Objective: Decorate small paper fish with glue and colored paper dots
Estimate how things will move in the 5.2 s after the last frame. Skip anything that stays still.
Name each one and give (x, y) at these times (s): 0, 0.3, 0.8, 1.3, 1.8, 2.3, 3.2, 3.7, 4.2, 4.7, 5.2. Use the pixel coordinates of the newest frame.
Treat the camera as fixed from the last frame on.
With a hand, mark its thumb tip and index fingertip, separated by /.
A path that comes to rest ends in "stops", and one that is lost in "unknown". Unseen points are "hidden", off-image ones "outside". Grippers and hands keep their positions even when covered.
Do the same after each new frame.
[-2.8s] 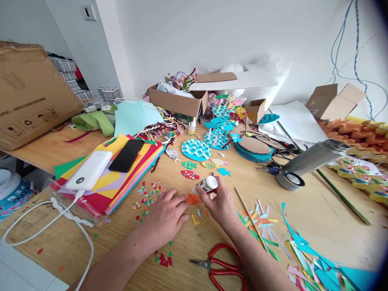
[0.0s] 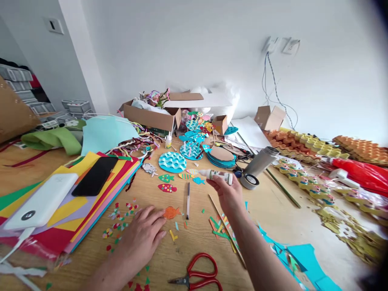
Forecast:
thin wooden stick: (226, 228) (226, 228) (226, 228) (226, 231) (230, 218) (224, 217) (179, 215) (170, 229) (176, 220) (190, 185) (165, 226)
left hand: (161, 229)/(168, 221) (161, 229)/(169, 221) (161, 230)/(169, 222) (161, 230)/(169, 221) (159, 218)/(164, 217) (144, 201)/(149, 198) (137, 197)/(143, 193) (136, 197)/(142, 192) (138, 199)/(145, 195) (147, 220)/(161, 218) (144, 216)/(157, 214)
right hand: (214, 175)/(219, 175) (220, 174)/(225, 175) (211, 184)/(210, 185) (216, 205)/(220, 211) (219, 197)/(221, 199) (197, 197)/(197, 192) (154, 239)/(154, 251) (150, 253)/(152, 269) (155, 240)/(157, 255) (174, 196)/(174, 205) (149, 251)/(153, 266)

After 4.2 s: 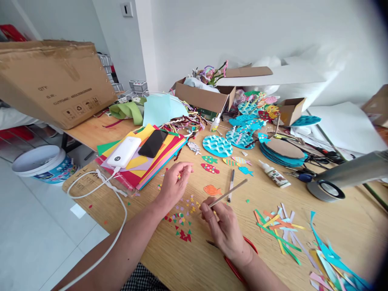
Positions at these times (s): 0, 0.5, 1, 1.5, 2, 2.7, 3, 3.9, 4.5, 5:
thin wooden stick: (224, 196) (244, 169) (212, 197) (204, 201) (246, 172) (233, 169) (233, 169) (230, 167) stops
left hand: (190, 167)/(194, 166) (192, 188)/(206, 190) (190, 184)/(201, 186) (190, 184)/(201, 186) (193, 190)/(207, 191) (199, 197)/(211, 194) (198, 197)/(210, 193) (201, 199)/(211, 195) stops
right hand: (204, 204)/(203, 216) (224, 174)/(220, 183) (199, 210)/(201, 222) (196, 212)/(196, 223) (225, 177)/(221, 184) (220, 176)/(219, 183) (220, 175)/(218, 182) (218, 175)/(216, 182) stops

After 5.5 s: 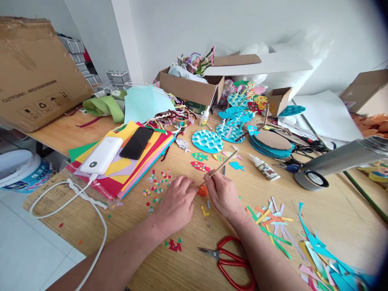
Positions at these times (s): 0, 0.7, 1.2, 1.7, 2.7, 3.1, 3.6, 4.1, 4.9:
thin wooden stick: (219, 167) (220, 166) (234, 170) (207, 187) (231, 165) (211, 186) (216, 179) (230, 171) (241, 166)
left hand: (188, 199)/(200, 193) (189, 195)/(199, 190) (185, 192)/(198, 186) (180, 189)/(193, 185) (184, 195)/(198, 193) (179, 187)/(192, 187) (179, 189)/(193, 187) (186, 196)/(201, 194) (178, 189)/(195, 186)
right hand: (207, 176)/(207, 184) (207, 174)/(208, 183) (211, 181)/(209, 191) (196, 199)/(198, 209) (210, 178)/(208, 187) (196, 197)/(196, 206) (200, 191)/(199, 200) (212, 180)/(210, 188) (218, 171)/(216, 178)

